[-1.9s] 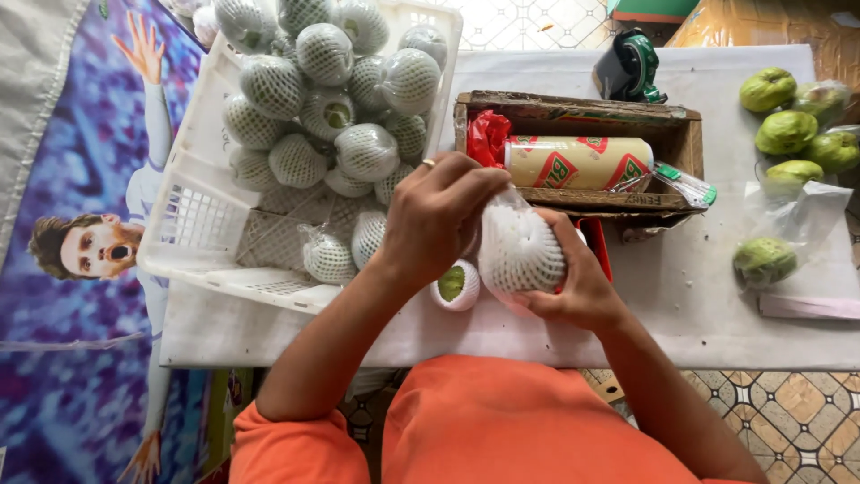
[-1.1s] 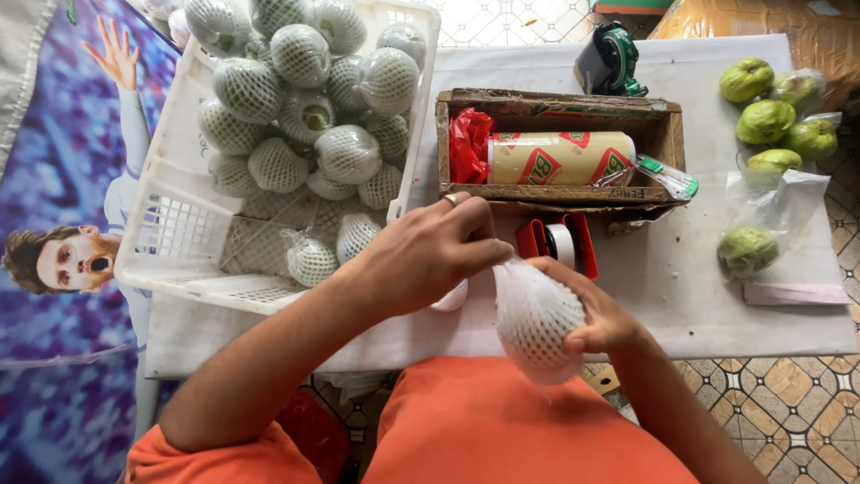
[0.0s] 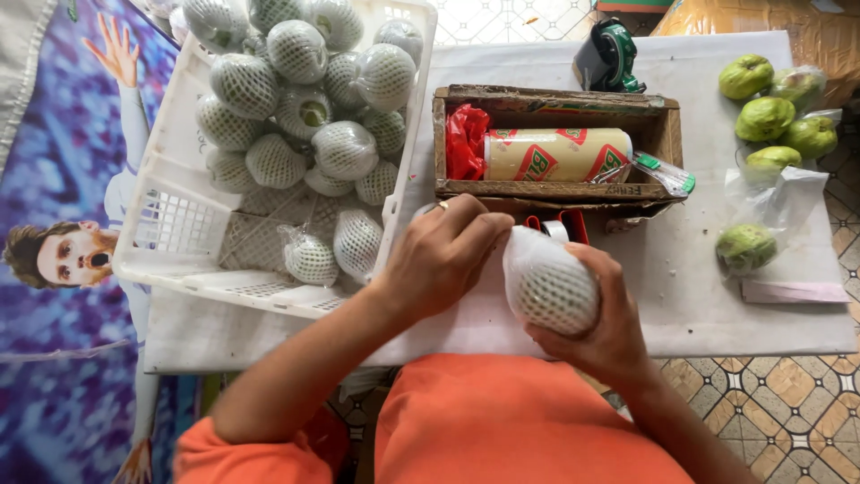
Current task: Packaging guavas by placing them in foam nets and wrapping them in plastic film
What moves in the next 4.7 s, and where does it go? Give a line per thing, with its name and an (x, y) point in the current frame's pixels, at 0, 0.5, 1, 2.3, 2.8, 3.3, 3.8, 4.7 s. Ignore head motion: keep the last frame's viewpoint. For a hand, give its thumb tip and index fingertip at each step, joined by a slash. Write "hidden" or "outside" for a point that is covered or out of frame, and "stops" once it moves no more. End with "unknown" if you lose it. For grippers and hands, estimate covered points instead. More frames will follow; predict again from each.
large guava in foam net and plastic film: (551, 284) (557, 306) (552, 303) (577, 306) (545, 241) (561, 225) (565, 226) (554, 188)
left hand: (495, 230)/(505, 225) (535, 238)/(545, 233) (541, 226)/(548, 225) (533, 240)/(557, 236) (518, 224)/(509, 217) (543, 247)/(544, 230) (545, 227)/(538, 204) (549, 221)/(518, 182)
right hand: (527, 333)/(576, 248) (585, 319)/(559, 229) (617, 247)/(551, 210) (561, 325)/(557, 244) (517, 290)/(572, 202) (523, 241)/(603, 206) (533, 264)/(612, 197) (560, 300)/(552, 308)

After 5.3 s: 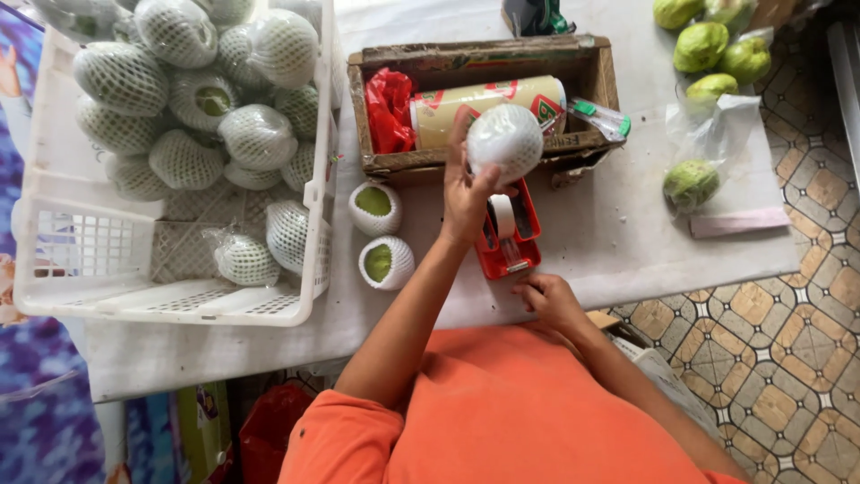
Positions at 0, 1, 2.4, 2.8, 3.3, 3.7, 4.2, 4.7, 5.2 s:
large guava in foam net and plastic film: (504, 144) (523, 147) (538, 167) (524, 212) (527, 216) (530, 218) (518, 240) (519, 256) (520, 250)
left hand: (496, 165)/(460, 111) (535, 183)/(507, 116) (520, 197)/(505, 170) (499, 172)/(503, 171) (483, 183)/(490, 173) (499, 225)/(497, 218) (478, 175)/(472, 174) (488, 235)/(489, 226) (484, 186)/(484, 182)
right hand: (516, 288)/(514, 294) (538, 179)/(536, 139) (519, 219)/(554, 129) (512, 266)/(542, 164) (508, 260)/(541, 169) (508, 266)/(545, 177) (509, 290)/(544, 204) (504, 299)/(532, 211) (513, 299)/(543, 208)

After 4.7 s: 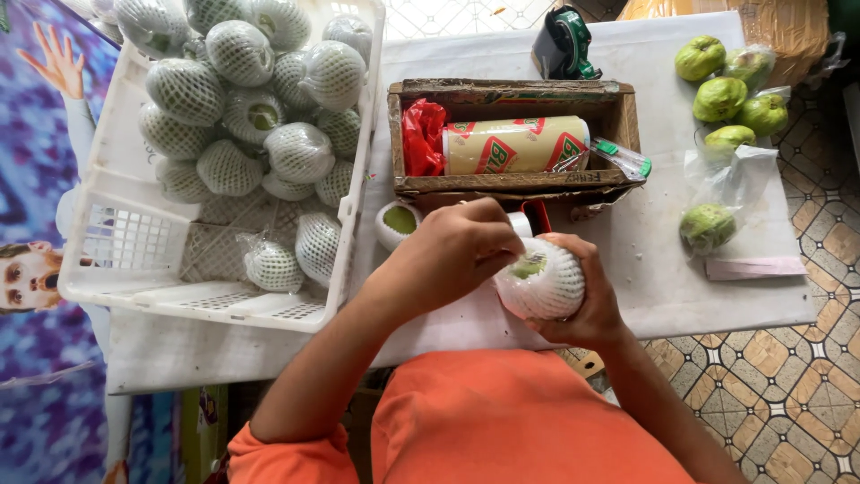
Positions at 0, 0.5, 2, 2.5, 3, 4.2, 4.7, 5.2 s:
large guava in foam net and plastic film: (540, 280) (542, 273) (540, 275) (559, 280) (523, 255) (567, 250) (554, 274) (537, 270)
left hand: (513, 256)/(516, 247) (515, 209)/(516, 205) (491, 210)/(499, 203) (532, 226)/(560, 222) (493, 195)/(513, 189) (534, 230)/(547, 220) (542, 244)/(554, 231) (533, 243)/(532, 230)
right hand: (521, 321)/(554, 238) (530, 323)/(564, 236) (541, 330)/(550, 232) (624, 269)/(577, 212) (599, 300)/(587, 254) (539, 242)/(504, 243) (597, 246)/(571, 223) (583, 268)/(526, 244)

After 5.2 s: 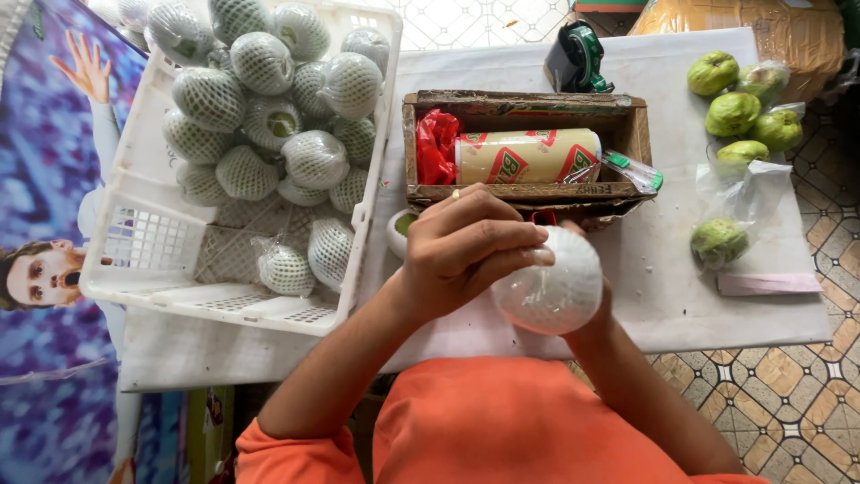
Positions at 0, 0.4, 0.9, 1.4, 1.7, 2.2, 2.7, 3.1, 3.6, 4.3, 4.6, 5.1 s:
large guava in foam net and plastic film: (548, 281) (529, 247) (523, 241) (541, 244) (531, 223) (524, 208) (522, 202) (521, 191) (534, 204) (521, 222) (508, 227) (446, 233)
left hand: (546, 255)/(545, 242) (503, 211)/(503, 206) (496, 239)/(500, 234) (522, 227)/(506, 203) (518, 218)/(523, 194) (546, 234)/(490, 184) (547, 223)/(491, 185) (536, 210)/(491, 159) (559, 234)/(510, 170) (547, 257)/(507, 186) (535, 264)/(491, 187) (468, 272)/(435, 198)
right hand: (594, 280)/(536, 255) (557, 294)/(551, 202) (495, 269)/(544, 227) (504, 273)/(584, 243) (551, 275)/(596, 212) (531, 284)/(528, 291) (541, 308)/(532, 317) (533, 321)/(530, 325) (549, 265)/(551, 209) (530, 246)/(545, 198) (541, 228)/(540, 203) (489, 245)/(490, 210)

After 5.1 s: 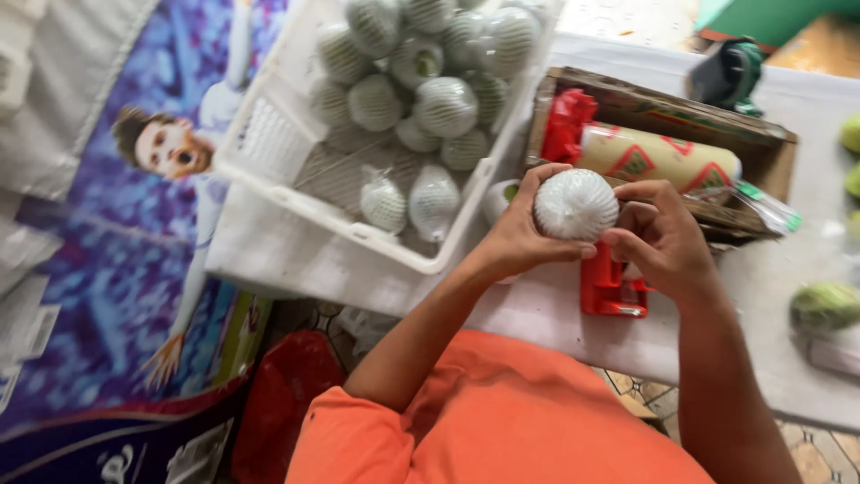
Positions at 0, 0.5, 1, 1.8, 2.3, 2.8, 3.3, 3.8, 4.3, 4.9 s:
large guava in foam net and plastic film: (576, 207) (350, 146) (334, 157) stops
small guava in foam net and plastic film: (383, 203) (383, 203) (383, 203) (510, 197) (616, 217) (639, 225) (651, 235) (660, 254) (667, 273) (692, 265)
left hand: (590, 251)/(569, 172) (377, 157)/(345, 139) (418, 162)/(379, 145) (520, 233)/(504, 164) (603, 179)/(612, 176) (616, 226)/(598, 206) (646, 208)/(656, 195) (663, 195)/(683, 200) (652, 231)/(660, 242) (707, 203)/(734, 197)
right hand: (606, 234)/(620, 199) (581, 249)/(576, 211) (573, 250)/(568, 221) (511, 255)/(556, 149) (575, 249)/(624, 180) (587, 250)/(659, 187) (600, 259)/(668, 204) (624, 279)/(649, 224) (687, 283)/(631, 229) (782, 279)/(714, 213)

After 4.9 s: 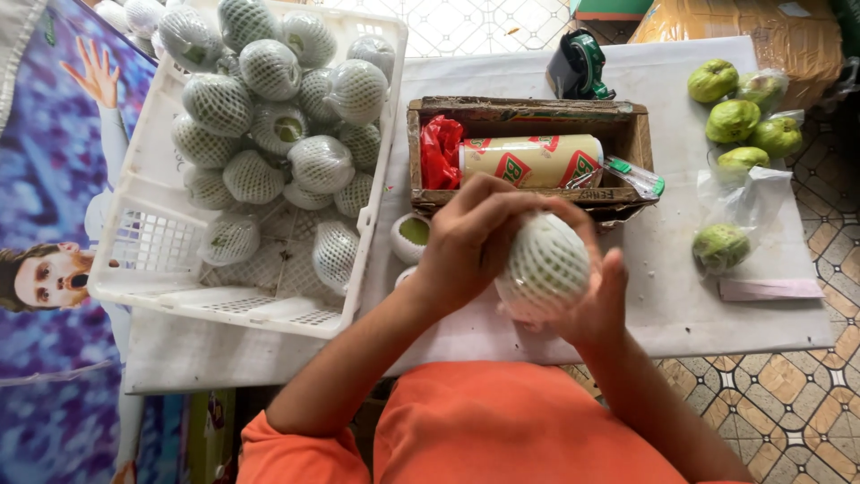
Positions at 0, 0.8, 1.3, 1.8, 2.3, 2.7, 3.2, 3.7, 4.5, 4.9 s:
small guava in foam net and plastic film: (543, 266) (535, 263) (541, 255) (561, 274) (541, 293) (527, 221) (547, 208) (518, 198) (520, 215) (544, 222)
left hand: (526, 213)/(546, 202) (525, 200)/(537, 197) (534, 211)/(552, 206) (544, 237)/(557, 231) (539, 233)/(554, 229) (492, 205)/(495, 198) (530, 220)/(505, 195) (514, 215)/(499, 187) (540, 236)/(493, 203) (550, 242)/(516, 184)
right hand: (621, 257)/(558, 208) (585, 203)/(500, 222) (565, 217)/(555, 206) (562, 261)/(537, 210) (578, 243)/(547, 226) (521, 256)/(559, 196) (530, 239)/(591, 195) (564, 276)/(566, 291) (539, 311)/(534, 320) (544, 322)/(542, 330)

